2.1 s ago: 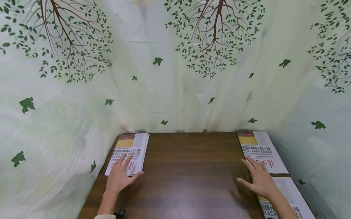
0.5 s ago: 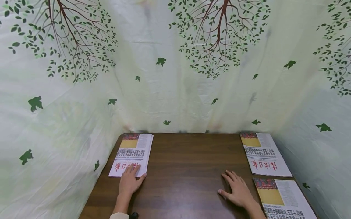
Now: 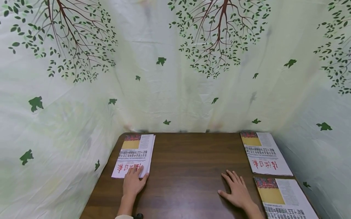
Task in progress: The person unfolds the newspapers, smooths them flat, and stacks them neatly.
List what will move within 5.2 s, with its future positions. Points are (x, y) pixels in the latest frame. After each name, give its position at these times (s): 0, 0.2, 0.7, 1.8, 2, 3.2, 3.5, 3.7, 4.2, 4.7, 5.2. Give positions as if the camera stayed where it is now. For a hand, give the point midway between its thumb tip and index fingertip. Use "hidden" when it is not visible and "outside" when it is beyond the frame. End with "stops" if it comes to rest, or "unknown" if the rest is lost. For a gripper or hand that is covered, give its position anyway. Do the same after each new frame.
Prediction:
Chinese newspaper with red masthead: (134, 156) (136, 156) (142, 157) (165, 159) (169, 159) (190, 163) (191, 163) (191, 164) (193, 165) stops
left hand: (140, 170) (141, 171) (148, 172) (172, 176) (176, 176) (199, 182) (200, 182) (200, 182) (203, 185) stops
right hand: (214, 181) (214, 181) (214, 181) (213, 181) (213, 182) (204, 181) (205, 182) stops

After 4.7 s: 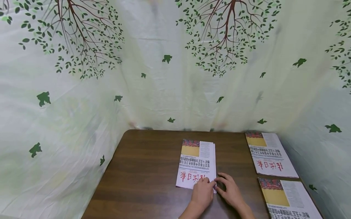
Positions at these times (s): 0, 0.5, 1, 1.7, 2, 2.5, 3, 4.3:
Chinese newspaper with red masthead: (197, 164) (197, 166) (202, 167) (201, 167) (202, 168) (204, 169) (204, 169) (197, 170)
left hand: (208, 185) (206, 185) (208, 184) (204, 183) (201, 182) (193, 183) (185, 180) (168, 178)
right hand: (210, 184) (209, 183) (210, 182) (209, 182) (209, 183) (211, 184) (211, 185) (216, 187)

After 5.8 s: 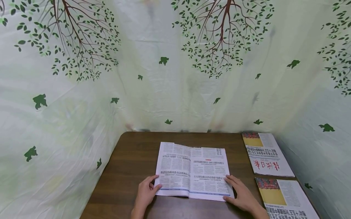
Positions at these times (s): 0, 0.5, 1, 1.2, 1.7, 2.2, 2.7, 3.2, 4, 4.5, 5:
right hand: (218, 187) (220, 188) (220, 188) (220, 187) (221, 188) (220, 188) (222, 190) (223, 191) (226, 186) (225, 186) (227, 186)

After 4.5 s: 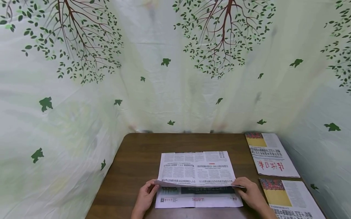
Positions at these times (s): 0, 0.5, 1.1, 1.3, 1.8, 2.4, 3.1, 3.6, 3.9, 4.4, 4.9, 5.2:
Chinese newspaper with red masthead: (196, 176) (198, 178) (199, 180) (199, 182) (199, 183) (199, 183) (198, 185) (199, 185) (198, 183) (198, 183) stops
left hand: (154, 186) (157, 185) (162, 180) (161, 181) (160, 181) (159, 178) (156, 173) (156, 170) (155, 168) (154, 167) (157, 167) (158, 169)
right hand: (228, 187) (231, 187) (234, 185) (233, 183) (230, 180) (232, 179) (232, 178) (229, 174) stops

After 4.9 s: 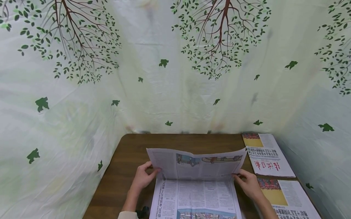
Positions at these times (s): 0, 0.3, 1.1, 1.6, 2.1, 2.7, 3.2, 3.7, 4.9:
Chinese newspaper with red masthead: (196, 182) (196, 181) (196, 180) (195, 179) (196, 178) (196, 176) (195, 174) (195, 172) (195, 170)

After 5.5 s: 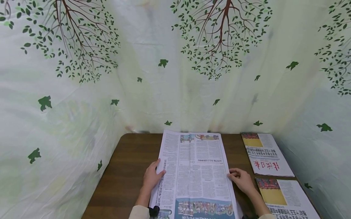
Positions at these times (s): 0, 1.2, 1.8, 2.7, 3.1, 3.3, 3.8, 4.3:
left hand: (157, 164) (167, 171) (183, 177) (203, 180) (212, 181) (214, 180) (220, 178) (220, 180)
right hand: (223, 173) (224, 183) stops

